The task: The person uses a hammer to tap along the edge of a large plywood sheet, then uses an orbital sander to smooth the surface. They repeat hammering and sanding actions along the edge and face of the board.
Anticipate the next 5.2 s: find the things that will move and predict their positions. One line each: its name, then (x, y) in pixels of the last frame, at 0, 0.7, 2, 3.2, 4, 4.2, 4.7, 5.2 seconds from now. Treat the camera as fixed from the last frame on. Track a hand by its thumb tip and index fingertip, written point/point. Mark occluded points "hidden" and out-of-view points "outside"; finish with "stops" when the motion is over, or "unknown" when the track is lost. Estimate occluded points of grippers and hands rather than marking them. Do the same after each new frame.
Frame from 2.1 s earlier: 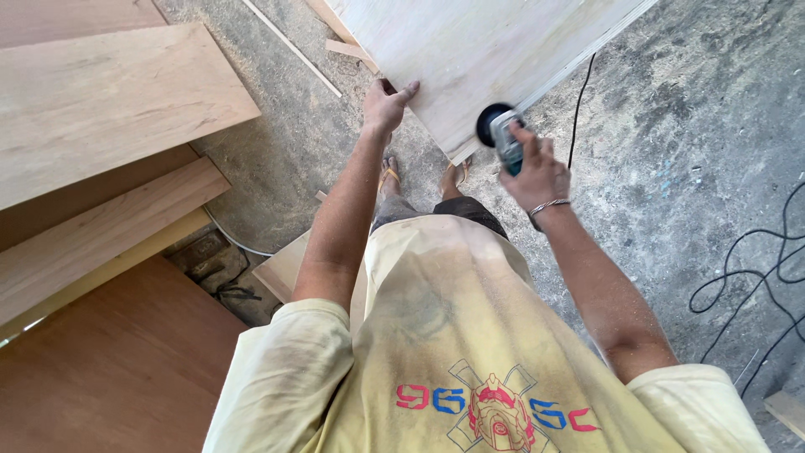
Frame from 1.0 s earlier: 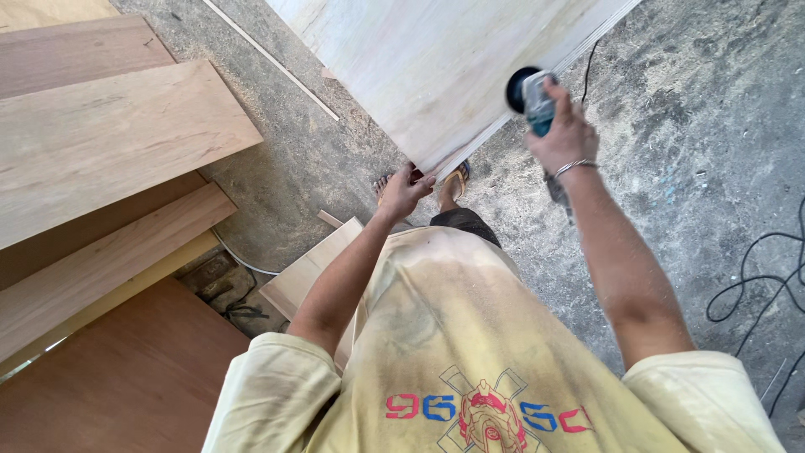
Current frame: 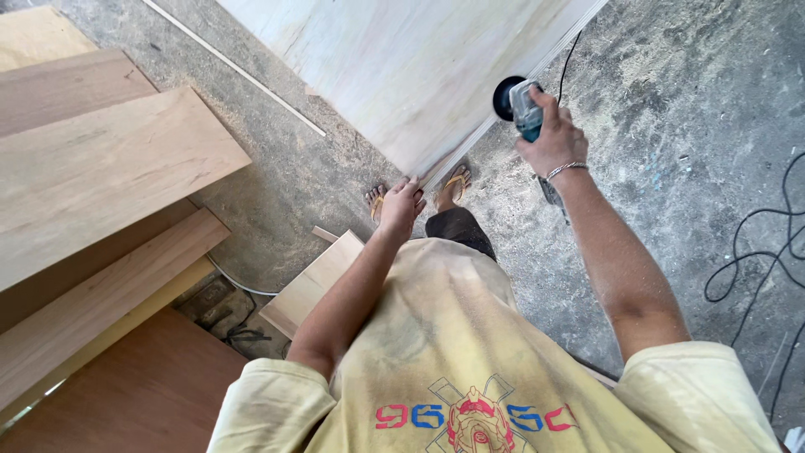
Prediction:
teal angle grinder with sanding disc: (526, 111) outside outside outside outside outside outside outside
left hand: (414, 179)/(410, 180) (420, 177)/(421, 189) (530, 94)/(518, 53) (579, 51)/(590, 20) outside outside outside (541, 81)/(542, 49)
right hand: (520, 140)/(534, 96) outside outside outside outside outside outside outside

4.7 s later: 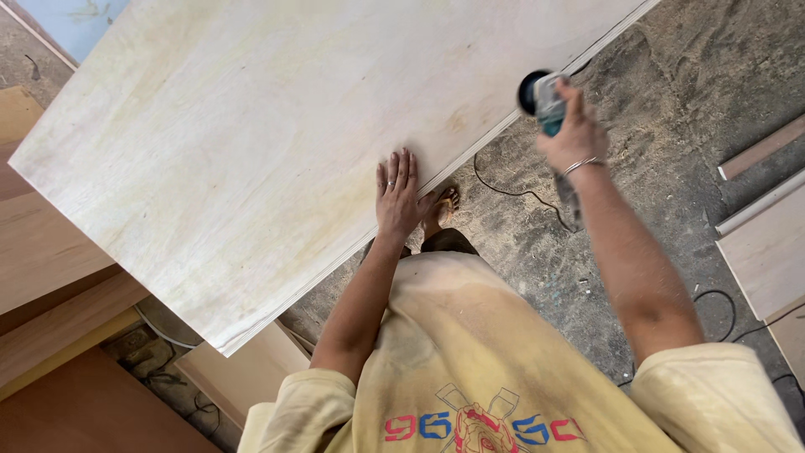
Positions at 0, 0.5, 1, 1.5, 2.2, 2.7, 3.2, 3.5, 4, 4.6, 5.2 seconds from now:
teal angle grinder with sanding disc: (548, 104) (407, 227) (422, 214) (565, 100) (632, 39) (565, 94) outside outside outside (561, 99) outside
left hand: (432, 196)/(412, 159) (323, 287)/(320, 267) (341, 293)/(336, 271) (432, 194)/(447, 166) (496, 143)/(501, 125) (497, 62)/(483, 28) (613, 23)/outside (625, 29)/outside outside outside outside
right hand: (542, 140)/(561, 90) (414, 253)/(404, 221) (428, 240)/(421, 206) (556, 130)/(576, 84) (623, 78)/(648, 30) (564, 131)/(569, 91) outside outside (701, 21)/outside (566, 135)/(566, 79) outside

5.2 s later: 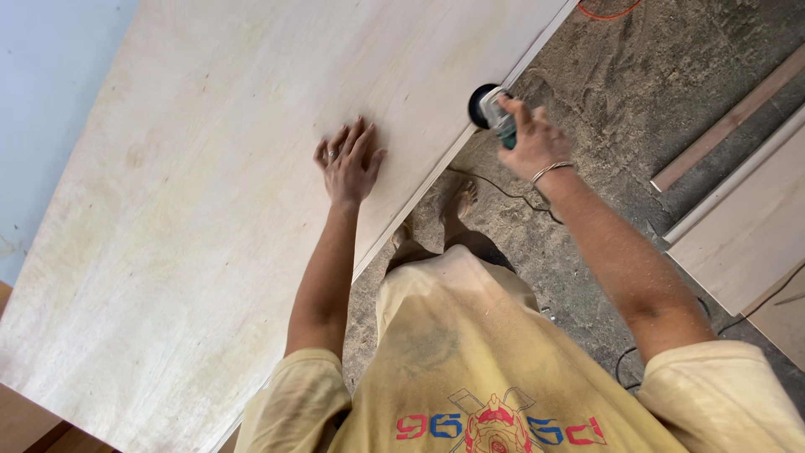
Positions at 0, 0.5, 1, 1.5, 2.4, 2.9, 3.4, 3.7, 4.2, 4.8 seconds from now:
teal angle grinder with sanding disc: (498, 116) (587, 19) outside (571, 27) outside outside outside outside outside outside
left hand: (382, 152)/(371, 126) (384, 146)/(368, 127) (380, 145)/(366, 127) (396, 97)/(378, 92) outside outside (592, 30)/(557, 8) (592, 71)/(560, 74) outside outside
right hand: (505, 147)/(504, 104) (593, 41)/outside (628, 1)/outside (610, 28)/outside outside outside outside outside outside outside

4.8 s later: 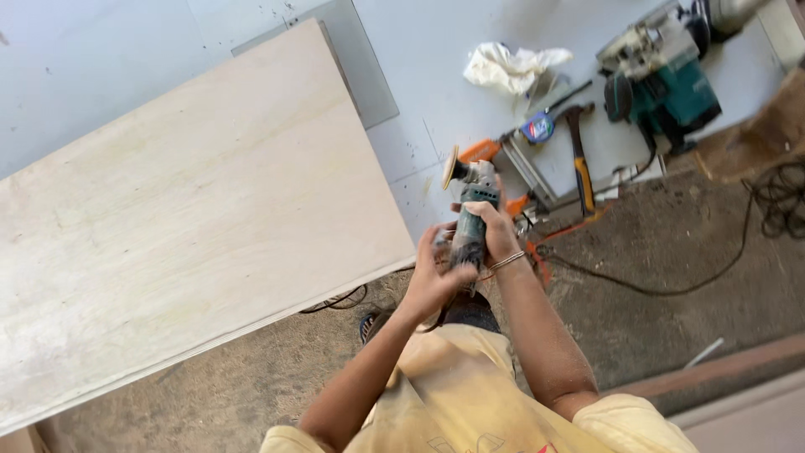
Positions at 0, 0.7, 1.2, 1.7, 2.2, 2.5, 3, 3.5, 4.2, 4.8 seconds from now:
teal angle grinder with sanding disc: (474, 205) (423, 146) (430, 139) (461, 145) (461, 145) (461, 145) hidden hidden hidden hidden
claw hammer with yellow and black handle: (580, 157) (577, 156) (598, 187) (478, 353) (362, 341) (308, 327) (260, 372) (174, 401) (87, 423) (39, 450)
left hand: (481, 278)/(461, 235) (447, 171)/(417, 167) (449, 176)/(416, 163) (428, 208)/(426, 188) (258, 330)/(247, 303) (235, 341)/(213, 318) (218, 344)/(212, 322) (131, 385)/(138, 370) (73, 407)/(79, 392) (28, 424)/(33, 412)
right hand: (462, 202)/(489, 177) (567, 161)/(585, 148) (595, 174)/(591, 181) (493, 323)/(484, 322) (381, 323)/(368, 329) (333, 311)/(321, 314) (284, 345)/(272, 356) (204, 380)/(189, 387) (129, 409)/(106, 413) (75, 425)/(59, 436)

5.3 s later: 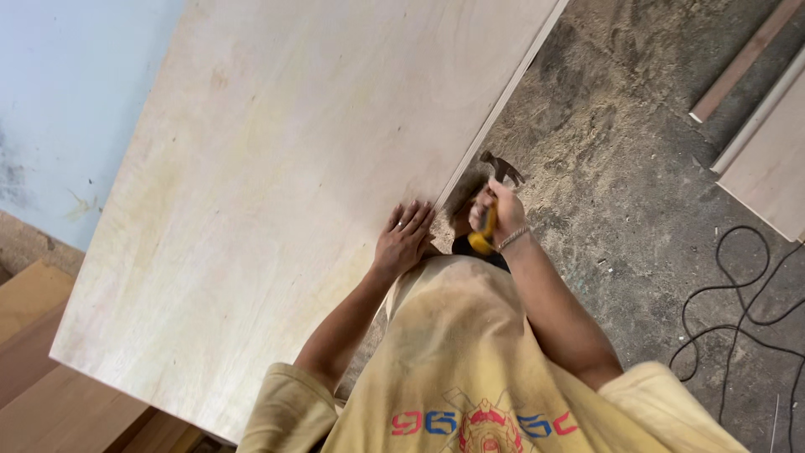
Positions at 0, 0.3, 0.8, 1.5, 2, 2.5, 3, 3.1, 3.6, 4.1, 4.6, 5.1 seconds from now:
claw hammer with yellow and black handle: (491, 209) (484, 237) (444, 270) (422, 317) (411, 320) (461, 351) (406, 325) (418, 322) (470, 334) (565, 370) (643, 193) outside
left hand: (434, 234)/(435, 208) (400, 268)/(405, 249) (389, 285)/(387, 263) (389, 283)/(382, 266) (393, 294)/(384, 263) (395, 286)/(376, 244) (395, 279)/(381, 252) (396, 280)/(382, 252) (400, 279)/(378, 244) (402, 253)/(368, 228) (580, 135)/(578, 128) outside
right hand: (497, 177)/(496, 189) (483, 209)/(481, 221) (456, 248)/(455, 259) (425, 293)/(422, 303) (423, 299)/(415, 305) (463, 324)/(458, 332) (420, 294)/(413, 304) (419, 292)/(416, 303) (471, 311)/(466, 323) (564, 358)/(566, 357) (632, 199)/(629, 193) outside

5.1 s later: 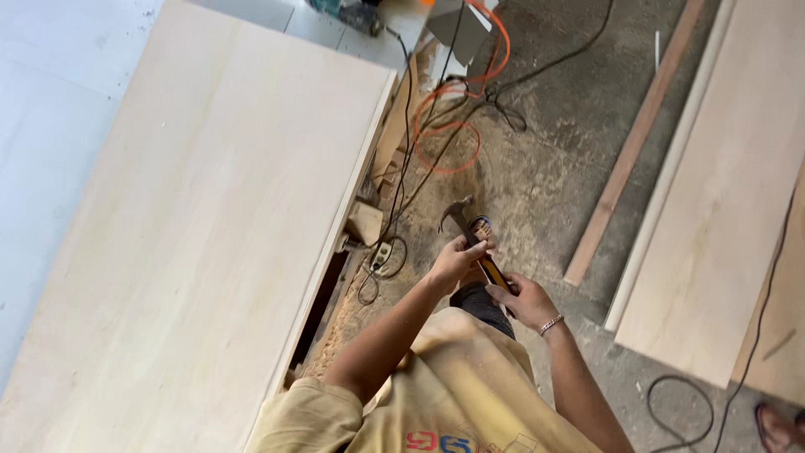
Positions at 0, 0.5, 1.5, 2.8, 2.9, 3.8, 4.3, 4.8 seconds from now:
claw hammer with yellow and black handle: (482, 252) (505, 14) outside hidden hidden hidden hidden hidden
orange pneumatic nail gun: hidden outside outside (411, 182) (396, 195) (337, 392) (306, 405) (283, 428)
left hand: (488, 245)/(485, 246) (449, 96)/(445, 102) (493, 207)/(489, 214) (281, 349)/(300, 353) (275, 360)/(293, 367) (292, 413)/(287, 412) outside/(252, 445) outside/(254, 447)
right hand: (486, 289)/(493, 277) (500, 60)/(519, 67) (404, 28)/outside (426, 157)/(433, 162) (416, 166)/(422, 171) (391, 326)/(381, 332) (363, 357)/(339, 359) (346, 377)/(322, 375)

